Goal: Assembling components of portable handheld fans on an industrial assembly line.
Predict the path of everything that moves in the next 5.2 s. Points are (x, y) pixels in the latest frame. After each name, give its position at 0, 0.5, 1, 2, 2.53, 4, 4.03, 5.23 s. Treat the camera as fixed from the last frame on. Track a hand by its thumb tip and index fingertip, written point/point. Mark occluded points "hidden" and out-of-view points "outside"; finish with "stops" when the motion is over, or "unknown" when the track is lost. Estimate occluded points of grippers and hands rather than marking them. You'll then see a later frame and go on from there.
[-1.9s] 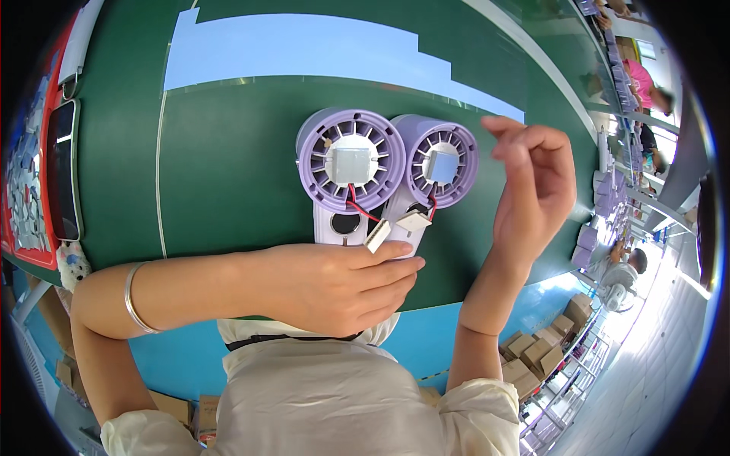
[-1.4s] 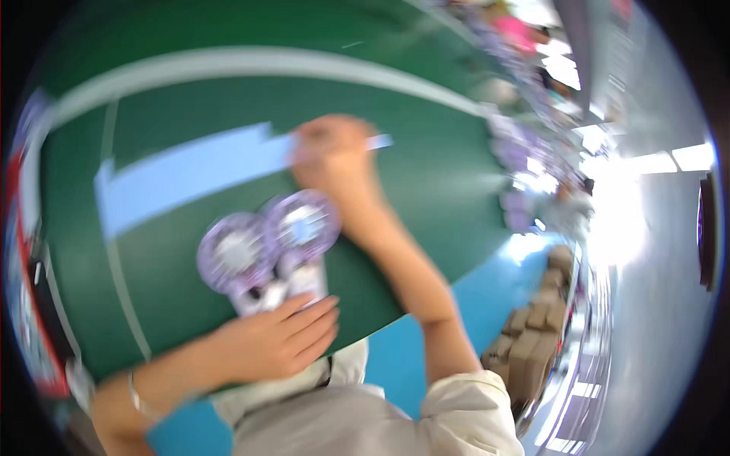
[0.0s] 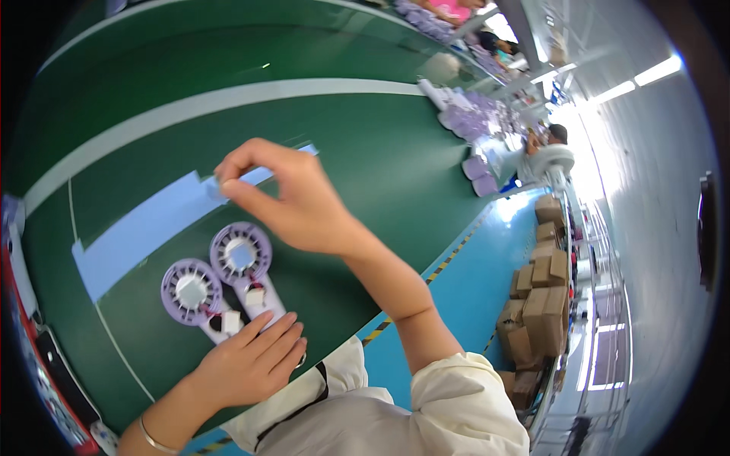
small blue thermal pad: (213, 188) (262, 272) (241, 266) (244, 257) stops
white wired cooling chip: (254, 296) hidden hidden hidden hidden (270, 239) (270, 239) (260, 243)
left hand: (288, 362)/(295, 345) (313, 346)/(316, 325) (313, 350)/(314, 328) unknown
right hand: (231, 192)/(233, 181) (246, 276)/(257, 248) (227, 267)/(237, 262) (231, 260)/(239, 251) (311, 268)/(282, 281) (289, 239)/(273, 218) (288, 239)/(272, 219) (274, 248)/(266, 223)

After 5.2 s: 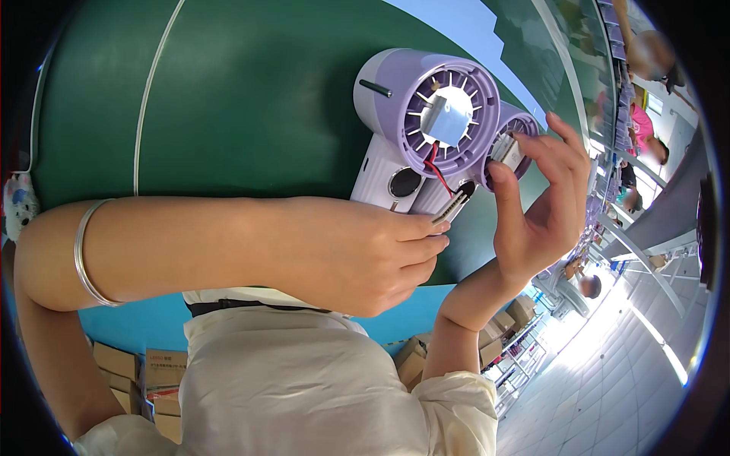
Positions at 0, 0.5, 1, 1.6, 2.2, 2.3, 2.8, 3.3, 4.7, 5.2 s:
white wired cooling chip: (452, 205) (452, 205) (407, 199) (431, 210) (392, 188) (389, 188) (495, 220) (505, 201) (513, 197) (491, 201)
left hand: (384, 275)/(402, 253) (380, 272)/(398, 251) (375, 268)/(372, 255) (373, 268)/(371, 255) (369, 267)/(373, 250) (369, 266)/(373, 250) (371, 268)/(379, 250) (379, 269)/(394, 248) stops
right hand: (477, 157)/(511, 136) (468, 158)/(510, 133) (403, 204)/(415, 183) (427, 201)/(430, 194) (406, 197)/(402, 182) (407, 200)/(403, 181) (431, 190)/(467, 181) (467, 185)/(496, 180) (472, 181)/(526, 176) (441, 196)/(476, 180)

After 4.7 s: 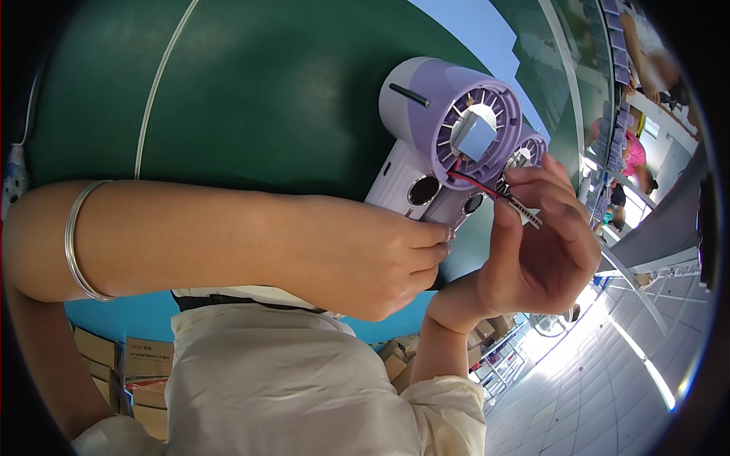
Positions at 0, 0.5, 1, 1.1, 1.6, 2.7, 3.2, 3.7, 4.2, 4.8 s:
white wired cooling chip: (524, 212) (504, 214) (515, 223) (512, 209) (512, 206) (490, 215) (477, 211) (469, 197) (479, 191) (487, 134)
right hand: (492, 194)/(546, 196) (465, 206)/(505, 195) (475, 214)/(509, 196) (478, 201)/(510, 187) (474, 188)/(497, 175) (453, 188)/(475, 190) (426, 216)/(482, 182) (445, 212)/(478, 171) (444, 202)/(492, 178) (461, 146)/(512, 115)

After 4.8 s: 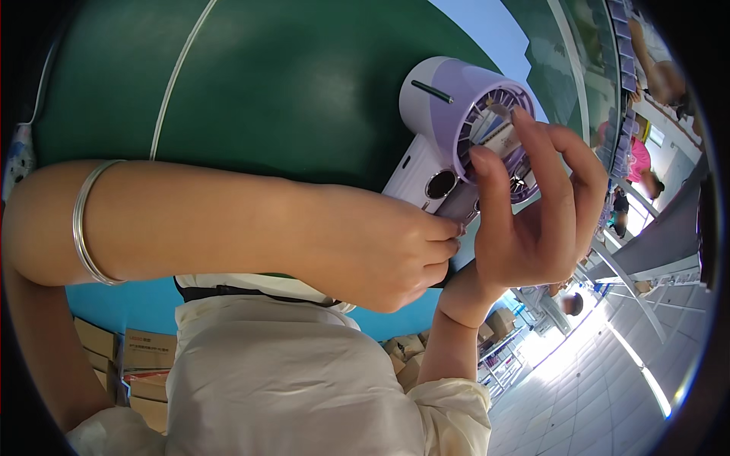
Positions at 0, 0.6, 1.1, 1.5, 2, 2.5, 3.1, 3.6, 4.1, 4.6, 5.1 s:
white wired cooling chip: (500, 136) (494, 139) (500, 125) (446, 106) hidden hidden hidden (452, 81) (477, 132) (490, 137) (490, 137)
left hand: (392, 262)/(404, 247) (392, 262)/(402, 247) (393, 261)/(404, 246) (369, 258)/(397, 249) (346, 228)/(384, 234) (350, 230)/(393, 230) (400, 226)/(423, 228) (387, 232)/(418, 236) (384, 256)/(416, 247) (387, 258)/(403, 246) (397, 258)/(406, 248)
right hand: (474, 147)/(525, 119) (482, 149)/(511, 121) (487, 132)/(524, 113) (419, 117)/(471, 116) (391, 64)/(416, 92) (396, 69)/(416, 82) (451, 69)/(475, 87) (448, 107)/(469, 114) (456, 144)/(482, 121) (519, 117)/(537, 102) (494, 76)/(504, 72)

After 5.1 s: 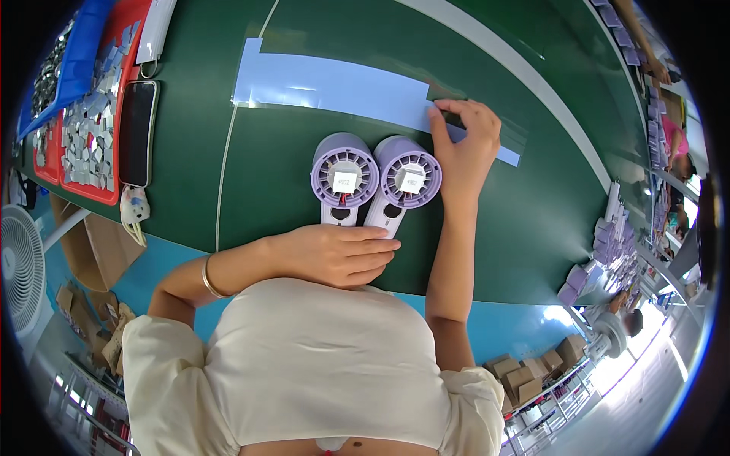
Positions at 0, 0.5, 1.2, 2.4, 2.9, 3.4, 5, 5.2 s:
small blue thermal pad: hidden hidden hidden (412, 186) (419, 181) (421, 180) (419, 169) (419, 169)
right hand: (431, 113)/(438, 106) (438, 112)/(447, 102) (442, 97)/(449, 96) (414, 183)/(439, 183) (421, 179)/(449, 180) (421, 179)/(441, 178) (440, 102)/(455, 82) (449, 98)/(457, 87)

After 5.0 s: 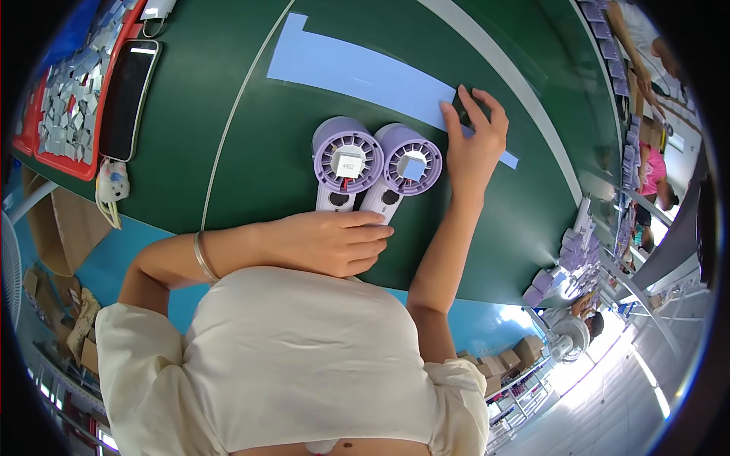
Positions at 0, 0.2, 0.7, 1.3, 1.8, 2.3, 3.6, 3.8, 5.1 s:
small blue thermal pad: hidden hidden (450, 101) (365, 179) (354, 166) (357, 165) (356, 162) (354, 171) hidden
right hand: (439, 106)/(458, 90) (450, 104)/(458, 95) (458, 101)/(459, 100) (378, 178)/(391, 162) (368, 165)/(379, 162) (368, 170)/(382, 169) (370, 161)/(382, 162) (366, 170)/(380, 170) (353, 168)/(356, 156)

